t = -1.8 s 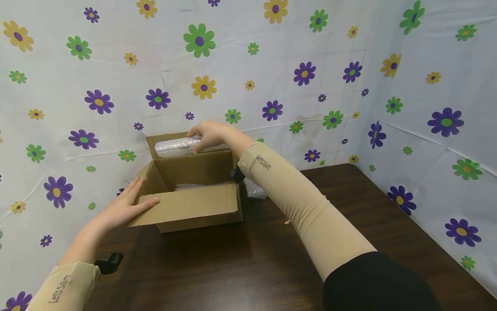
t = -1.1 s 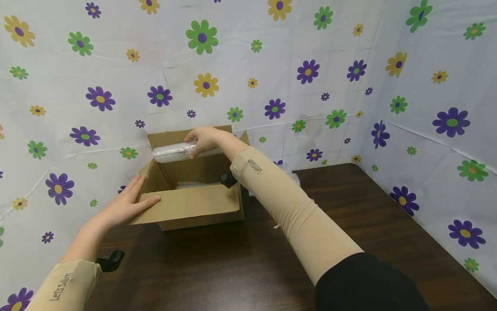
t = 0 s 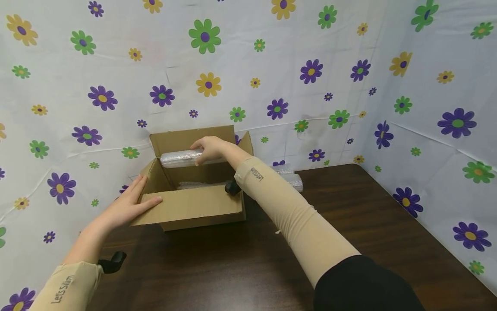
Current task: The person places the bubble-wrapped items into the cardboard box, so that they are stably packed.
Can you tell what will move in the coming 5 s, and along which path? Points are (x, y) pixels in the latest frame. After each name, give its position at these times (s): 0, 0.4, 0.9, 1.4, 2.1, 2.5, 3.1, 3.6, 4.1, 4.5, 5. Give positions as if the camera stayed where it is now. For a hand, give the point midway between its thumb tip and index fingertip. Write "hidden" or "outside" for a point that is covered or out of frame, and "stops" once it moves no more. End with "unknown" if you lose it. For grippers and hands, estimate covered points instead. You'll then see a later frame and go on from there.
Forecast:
bubble-wrapped silvery cylinder: (193, 158) (207, 177) stops
right hand: (191, 156) (193, 155) (194, 154) (200, 143) (256, 137) (265, 156) (271, 173) (267, 181) (268, 183) stops

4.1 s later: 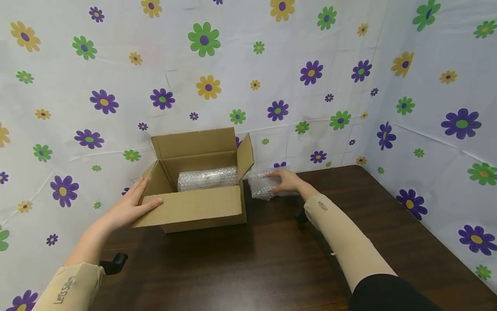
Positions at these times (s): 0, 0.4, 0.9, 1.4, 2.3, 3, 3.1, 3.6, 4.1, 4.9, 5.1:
wide white bubble-wrapped bundle: (277, 187) (277, 186) (278, 187) (279, 186) (284, 183) (286, 190) (286, 191) (285, 191) (273, 185) (227, 171) (217, 166)
right hand: (269, 185) (268, 187) (269, 187) (271, 184) (276, 181) (280, 188) (280, 189) (280, 187) (265, 180) (219, 165) (208, 160)

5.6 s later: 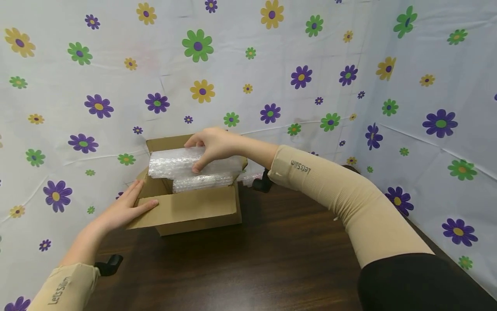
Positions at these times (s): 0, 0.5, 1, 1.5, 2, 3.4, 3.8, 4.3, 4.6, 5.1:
wide white bubble-wrapped bundle: (196, 162) (188, 163) (189, 164) (194, 175) (196, 177) hidden hidden hidden hidden hidden
right hand: (186, 159) (178, 160) (179, 162) (184, 171) (187, 174) (189, 179) (189, 177) (194, 159) (214, 144) (254, 147)

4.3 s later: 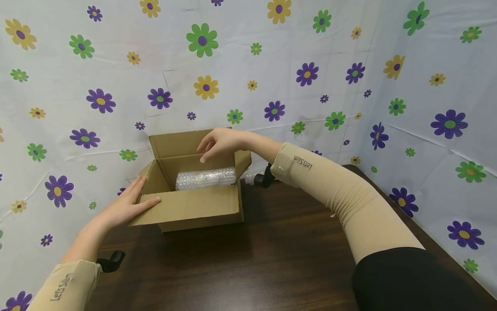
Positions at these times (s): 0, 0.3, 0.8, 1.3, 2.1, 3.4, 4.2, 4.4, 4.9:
bubble-wrapped item with pink markings: (259, 176) (259, 176) (259, 176) (259, 176) (267, 172) (268, 172) (270, 172) (271, 172) (274, 170)
right hand: (198, 157) (218, 141) (258, 145) (271, 165) (268, 172) (267, 175) (269, 176) (270, 174) (273, 171)

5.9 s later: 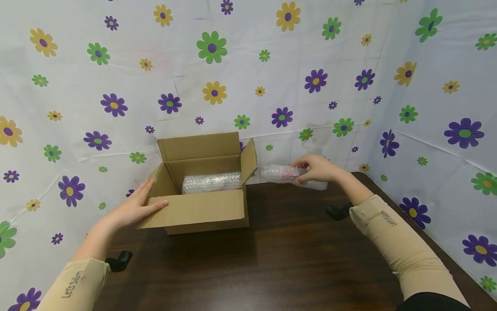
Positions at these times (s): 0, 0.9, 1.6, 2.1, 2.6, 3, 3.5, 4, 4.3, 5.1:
bubble-wrapped item with pink markings: (294, 176) (291, 186) (285, 186) (274, 182) (258, 176) (240, 173) (219, 166) (206, 163) (205, 161) (204, 172)
right hand: (294, 175) (290, 184) (285, 184) (273, 180) (257, 175) (239, 171) (219, 166) (205, 163) (203, 160) (200, 170)

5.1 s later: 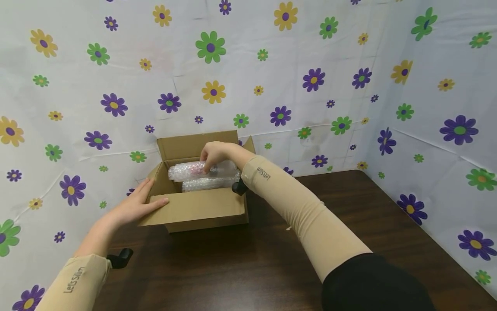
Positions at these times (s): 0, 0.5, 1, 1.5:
bubble-wrapped item with pink markings: (203, 170) (206, 174) (209, 185) (209, 185)
right hand: (200, 168) (203, 173) (203, 170) (223, 145)

